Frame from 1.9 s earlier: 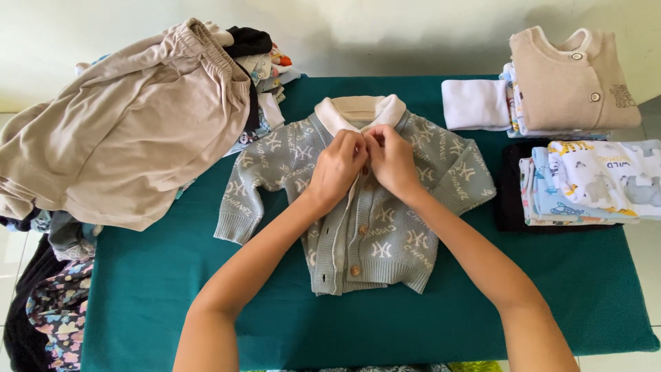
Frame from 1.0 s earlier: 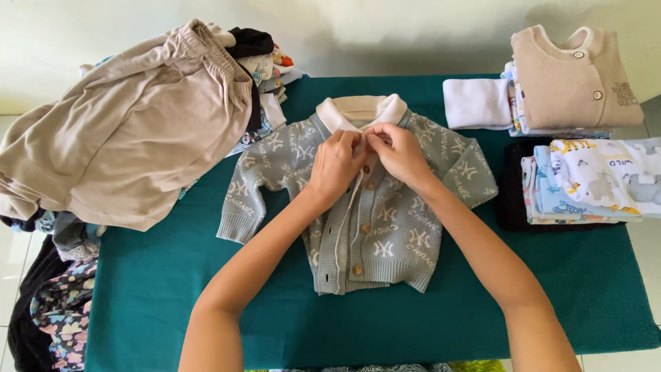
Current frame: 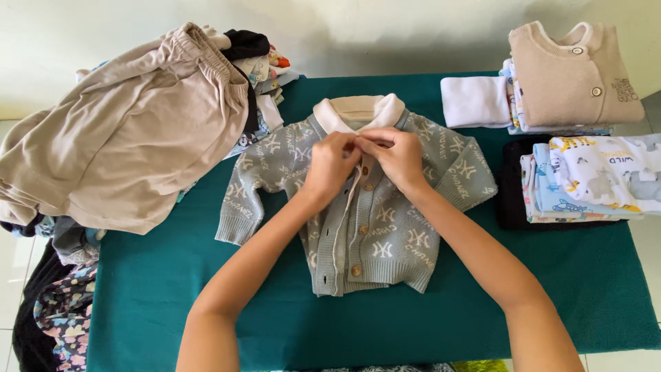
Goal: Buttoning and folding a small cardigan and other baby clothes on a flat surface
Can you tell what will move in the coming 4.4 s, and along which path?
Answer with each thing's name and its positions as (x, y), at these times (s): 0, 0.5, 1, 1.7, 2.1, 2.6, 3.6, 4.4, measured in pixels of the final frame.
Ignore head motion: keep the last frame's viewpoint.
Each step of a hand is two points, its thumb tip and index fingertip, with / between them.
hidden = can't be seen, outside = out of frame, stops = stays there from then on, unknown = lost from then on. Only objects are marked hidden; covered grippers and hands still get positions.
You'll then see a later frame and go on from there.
left hand: (359, 149)/(357, 140) (363, 148)/(362, 142) (367, 162)/(346, 150) (350, 142)/(353, 143) (354, 180)/(346, 172) (352, 172)/(350, 165) (355, 180)/(349, 172) (358, 180)/(354, 172)
right hand: (362, 139)/(362, 133) (373, 138)/(368, 134) (376, 151)/(372, 133) (360, 152)/(358, 149) (370, 178)/(370, 167) (363, 170)/(367, 167) (358, 174)/(357, 171) (367, 170)/(361, 171)

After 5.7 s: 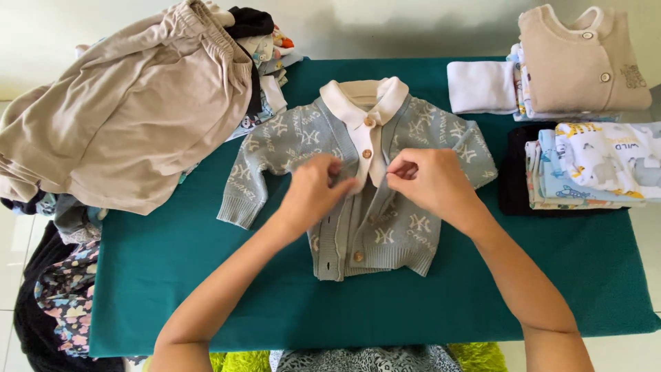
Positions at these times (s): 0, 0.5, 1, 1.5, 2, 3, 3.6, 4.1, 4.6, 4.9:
left hand: (355, 181)/(339, 169) (353, 185)/(347, 180) (352, 188)/(350, 179) (355, 189)/(355, 182) (365, 196)/(358, 188) (359, 185)/(358, 183) (363, 196)/(361, 190) (358, 181)/(359, 182) (353, 214)/(343, 211) (351, 211)/(351, 206)
right hand: (386, 179)/(389, 173) (363, 182)/(368, 176) (372, 176)/(367, 173) (366, 182)/(367, 186) (376, 177)/(384, 172) (371, 183)/(367, 178) (371, 181)/(369, 177) (371, 181)/(368, 182) (366, 231)/(370, 216) (370, 218)/(371, 218)

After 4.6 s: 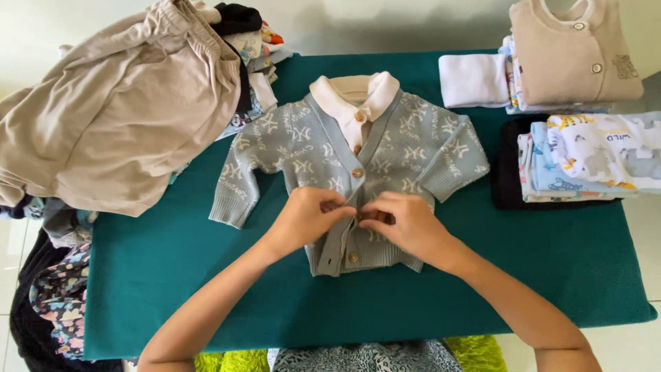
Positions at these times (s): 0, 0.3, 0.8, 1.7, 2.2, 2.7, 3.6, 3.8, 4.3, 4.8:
left hand: (351, 211)/(341, 207) (348, 208)/(348, 202) (356, 205)/(348, 169) (366, 216)/(352, 191) (384, 250)/(352, 220) (345, 205)/(345, 178) (363, 150)/(360, 127) (366, 139)/(361, 119) (356, 133)/(351, 119) (358, 144)/(347, 124)
right hand: (363, 228)/(367, 213) (368, 215)/(369, 214) (373, 206)/(376, 208) (383, 203)/(378, 198) (379, 200)/(383, 192) (380, 196)/(376, 181) (390, 151)/(384, 146) (390, 141)/(389, 136) (380, 133)/(382, 134) (366, 144)/(364, 136)

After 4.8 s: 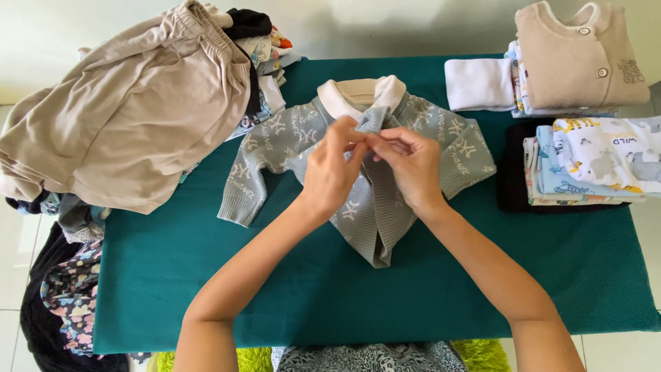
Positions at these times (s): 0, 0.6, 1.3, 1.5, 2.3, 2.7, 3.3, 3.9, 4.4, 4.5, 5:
grey patterned baby cardigan with white collar: (370, 174) (372, 174) (370, 174) (370, 173) (373, 173) (369, 173) (366, 169) (371, 131) (363, 198) stops
left hand: (363, 144)/(352, 124) (371, 142)/(366, 130) (362, 139)/(365, 138) (360, 140)/(367, 138) (366, 159)/(372, 141) (379, 177)/(349, 154) (311, 187)/(319, 181) (262, 186)/(326, 165) (339, 180)/(341, 154) (355, 181)/(347, 132) (374, 107)/(359, 94)
right hand: (370, 144)/(368, 137) (383, 134)/(378, 132) (381, 136)/(384, 126) (383, 138)/(386, 133) (385, 140)/(381, 138) (388, 135)/(381, 128) (425, 154)/(415, 142) (499, 172)/(434, 149) (401, 181)/(392, 160) (370, 170)/(372, 134) (443, 123)/(484, 80)

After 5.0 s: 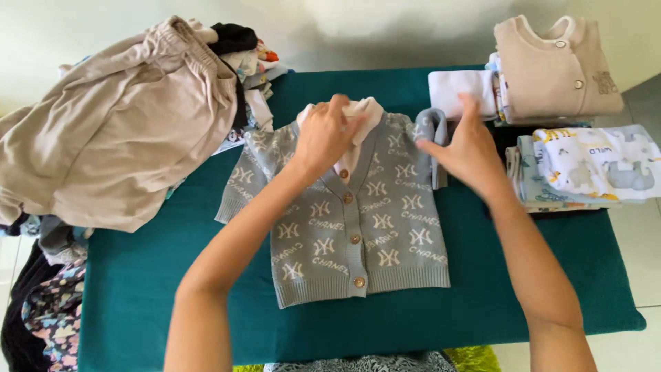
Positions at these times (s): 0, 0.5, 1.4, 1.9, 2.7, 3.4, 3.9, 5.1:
grey patterned baby cardigan with white collar: (353, 205) (357, 201) (356, 200) (357, 200) (358, 199) (357, 189) (357, 192) (363, 198)
left hand: (363, 117)/(347, 105) (347, 95)/(353, 80) (355, 94)/(358, 90) (342, 113)/(335, 91) (336, 80)/(314, 78) (295, 115)/(271, 90) (272, 130)/(259, 110) (356, 216)/(344, 208)
right hand: (430, 132)/(468, 90) (521, 128)/(541, 110) (388, 114)/(372, 93) (393, 107)/(396, 106) (374, 83)/(392, 94) (398, 105)/(415, 91) (362, 167)/(378, 127) (387, 236)/(387, 203)

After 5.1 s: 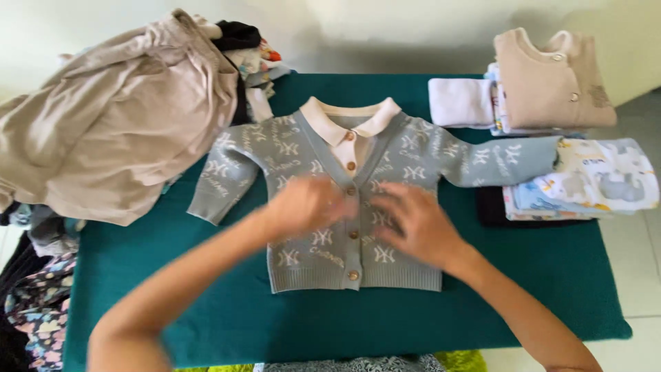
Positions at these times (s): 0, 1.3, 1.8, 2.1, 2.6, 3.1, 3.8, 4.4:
grey patterned baby cardigan with white collar: (353, 196) (323, 137) (337, 159) (336, 171) (367, 90) (347, 182) (345, 197) (348, 175)
left hand: (346, 214)/(335, 206) outside/(260, 1) (266, 195)/(273, 123) (266, 174)/(278, 140) (294, 93)/(285, 40) (266, 243)/(269, 195) (315, 146)/(289, 136) (285, 109)/(308, 102)
right hand: (376, 235)/(377, 202) (381, 179)/(397, 131) (402, 203)/(405, 142) (410, 206)/(406, 191) (447, 117)/(441, 105) (432, 230)/(422, 197) (407, 151)/(420, 148) (412, 106)/(435, 118)

